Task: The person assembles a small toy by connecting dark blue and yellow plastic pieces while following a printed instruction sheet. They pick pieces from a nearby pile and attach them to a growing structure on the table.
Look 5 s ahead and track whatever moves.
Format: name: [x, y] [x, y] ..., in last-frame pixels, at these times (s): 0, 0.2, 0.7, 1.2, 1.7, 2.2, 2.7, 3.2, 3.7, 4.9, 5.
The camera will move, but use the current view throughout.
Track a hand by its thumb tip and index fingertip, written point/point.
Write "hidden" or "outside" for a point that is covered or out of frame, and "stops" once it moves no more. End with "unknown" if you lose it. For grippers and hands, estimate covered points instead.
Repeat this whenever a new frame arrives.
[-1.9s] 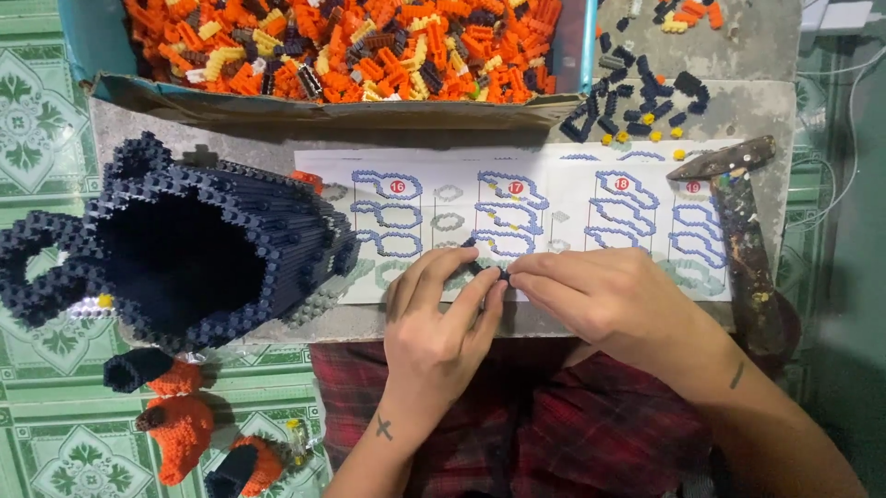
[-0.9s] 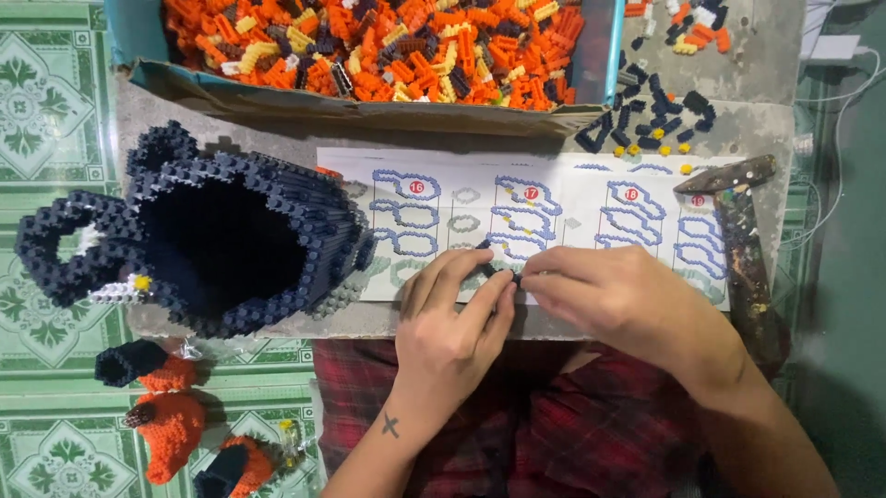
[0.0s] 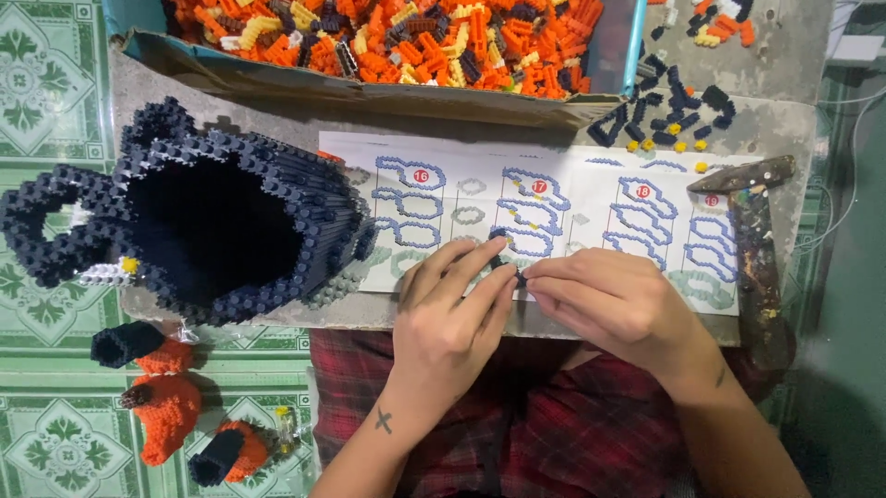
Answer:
small curved dark blue block assembly: [498, 260] [497, 261] [501, 260] [514, 260] [511, 261] [510, 260] [508, 258] [485, 249] [491, 256] [517, 247] [517, 248]
left hand: [511, 273]/[514, 265] [513, 272]/[514, 264] [505, 287]/[505, 265] [511, 286]/[509, 269] [508, 286]/[507, 267] [508, 284]/[508, 268] [507, 280]/[506, 263] [513, 286]/[510, 267] [502, 289]/[493, 230] [534, 270]/[527, 250] [536, 270]/[529, 250]
right hand: [535, 279]/[531, 286] [532, 289]/[533, 287] [556, 297]/[551, 285] [543, 294]/[548, 285] [542, 293]/[542, 283] [543, 293]/[544, 284] [543, 306]/[538, 282] [552, 284]/[550, 269] [552, 272]/[559, 255] [555, 278]/[555, 270] [553, 279]/[556, 270]

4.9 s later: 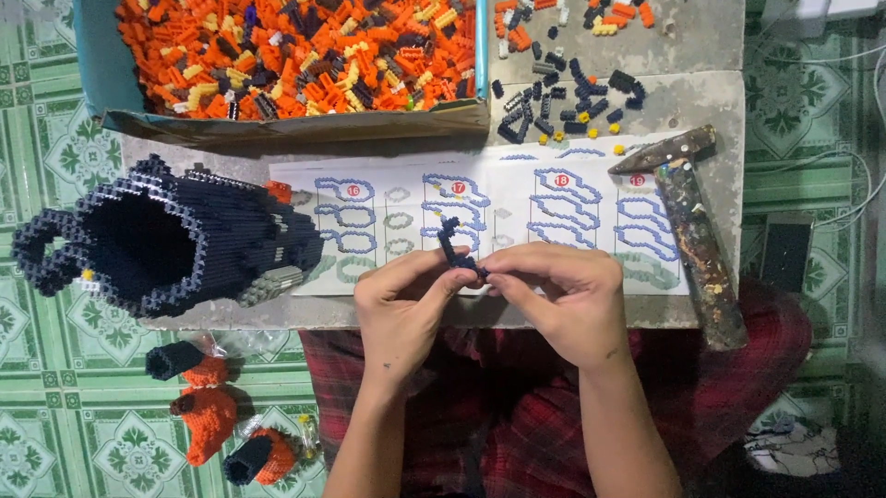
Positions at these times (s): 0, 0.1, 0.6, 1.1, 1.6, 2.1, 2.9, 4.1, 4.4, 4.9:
small curved dark blue block assembly: [453, 250] [452, 251] [455, 252] [453, 252] [461, 254] [462, 261] [417, 263] [417, 259] [421, 251] [418, 250]
left hand: [474, 270]/[465, 253] [474, 270]/[465, 252] [474, 268]/[466, 252] [472, 267]/[464, 248] [472, 267]/[471, 250] [473, 272]/[470, 257] [441, 261]/[431, 259] [438, 291]/[446, 263] [439, 284]/[442, 255] [434, 281]/[435, 257]
right hand: [494, 276]/[489, 268] [492, 277]/[488, 267] [490, 275]/[485, 267] [487, 275]/[482, 268] [487, 273]/[485, 262] [485, 270]/[485, 261] [533, 251]/[517, 248] [525, 264]/[518, 249] [560, 221]/[555, 185] [577, 92]/[571, 66]

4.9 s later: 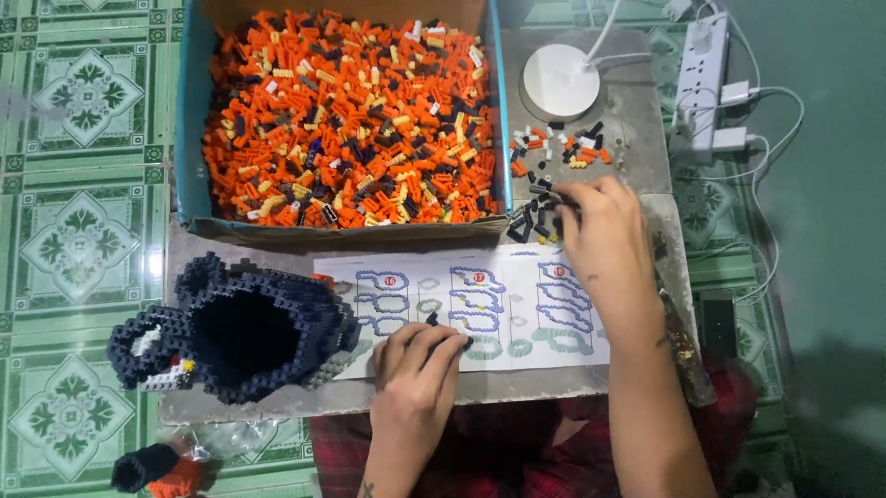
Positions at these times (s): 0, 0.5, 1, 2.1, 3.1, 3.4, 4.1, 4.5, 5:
small curved dark blue block assembly: [444, 332] [448, 334] [457, 335] [459, 340] [461, 344] [458, 343] [461, 338] stops
small dark blue plastic piece: hidden [537, 226] hidden [488, 348] stops
left hand: [458, 360]/[461, 338] [457, 359]/[462, 339] [470, 359]/[470, 341] [473, 364]/[472, 344] [476, 368]/[474, 347] [473, 363]/[472, 347] [477, 356]/[472, 343] stops
right hand: [565, 210]/[559, 192] [542, 240]/[535, 218] [539, 345]/[534, 330] [496, 364]/[496, 353] [498, 374]/[493, 355] [498, 379]/[488, 354] [571, 324]/[570, 317] [597, 220]/[583, 213] [585, 236]/[573, 216]

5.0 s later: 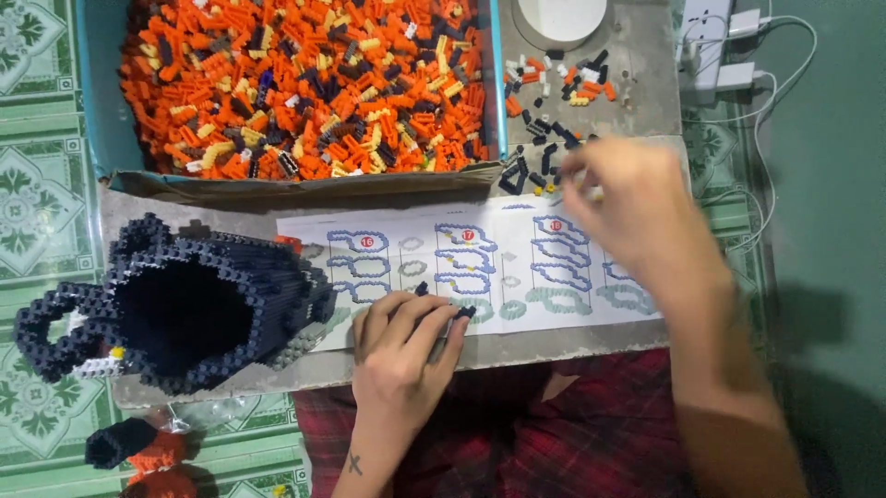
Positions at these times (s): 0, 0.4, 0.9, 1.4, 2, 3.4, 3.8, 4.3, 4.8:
small dark blue plastic piece: [559, 190] [538, 225] [512, 268] [487, 309] [487, 308] [480, 310] [479, 313] [473, 315] hidden
small dark blue plastic piece: hidden hidden hidden hidden hidden hidden [520, 180] [514, 292] [482, 319]
right hand: [574, 187]/[561, 164] [520, 316]/[505, 284] [498, 328]/[494, 310] [492, 324]/[494, 312] [491, 324]/[492, 312] [538, 245]/[529, 226] [539, 191]/[535, 176] [533, 313]/[515, 286] [500, 338]/[492, 322]

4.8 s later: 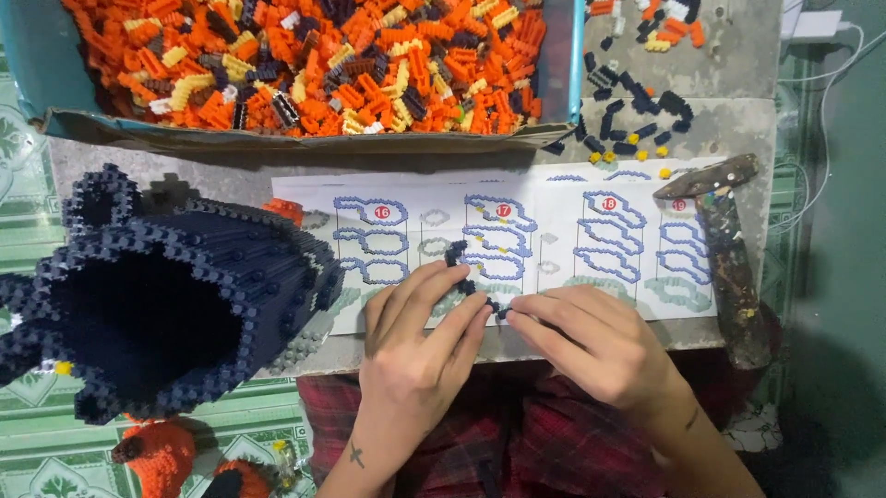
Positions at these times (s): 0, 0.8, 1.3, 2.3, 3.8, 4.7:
small dark blue plastic piece: [504, 313] [520, 300] [531, 292] hidden [505, 302] [511, 306]
right hand: [522, 336]/[516, 318] [517, 346]/[506, 318] [517, 317]/[514, 309] [568, 302]/[554, 273] [526, 326]/[516, 301] [543, 333]/[526, 305]

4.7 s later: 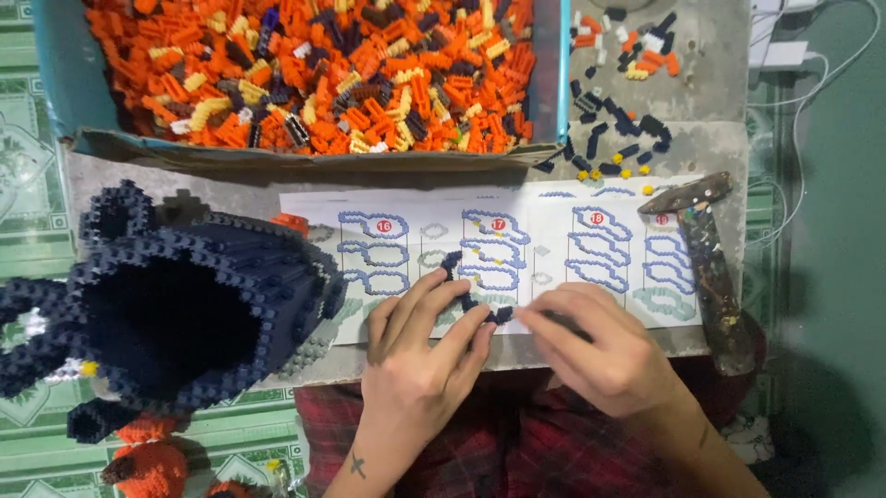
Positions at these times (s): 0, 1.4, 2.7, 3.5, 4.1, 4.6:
small dark blue plastic piece: [505, 314] [499, 295] hidden hidden hidden hidden
small dark blue plastic piece: hidden [543, 276] [496, 293] [512, 295] stops
right hand: [537, 340]/[521, 312] [560, 299]/[552, 279] [516, 309]/[506, 295] [532, 326]/[515, 304] [535, 324]/[520, 302] [528, 325]/[514, 302]

